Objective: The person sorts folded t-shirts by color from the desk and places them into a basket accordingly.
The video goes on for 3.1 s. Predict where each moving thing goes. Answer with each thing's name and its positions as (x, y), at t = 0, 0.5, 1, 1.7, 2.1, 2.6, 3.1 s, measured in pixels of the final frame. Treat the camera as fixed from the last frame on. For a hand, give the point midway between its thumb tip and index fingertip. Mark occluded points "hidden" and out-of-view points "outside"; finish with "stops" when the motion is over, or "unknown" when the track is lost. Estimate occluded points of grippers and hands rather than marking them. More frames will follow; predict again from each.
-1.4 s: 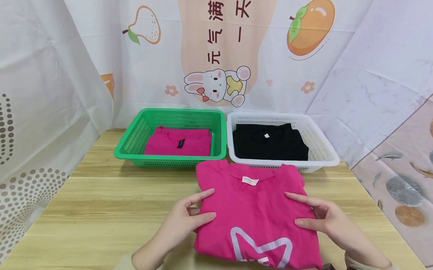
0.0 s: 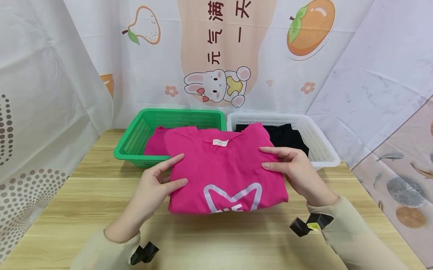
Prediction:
folded pink t-shirt with star print: (225, 171) (217, 161) (205, 146) (193, 137) (187, 135) (183, 131) (183, 133)
left hand: (183, 168) (178, 157) (167, 141) (159, 131) (153, 128) (148, 124) (150, 126)
right hand: (259, 157) (247, 143) (236, 131) (221, 124) (215, 125) (210, 123) (208, 127)

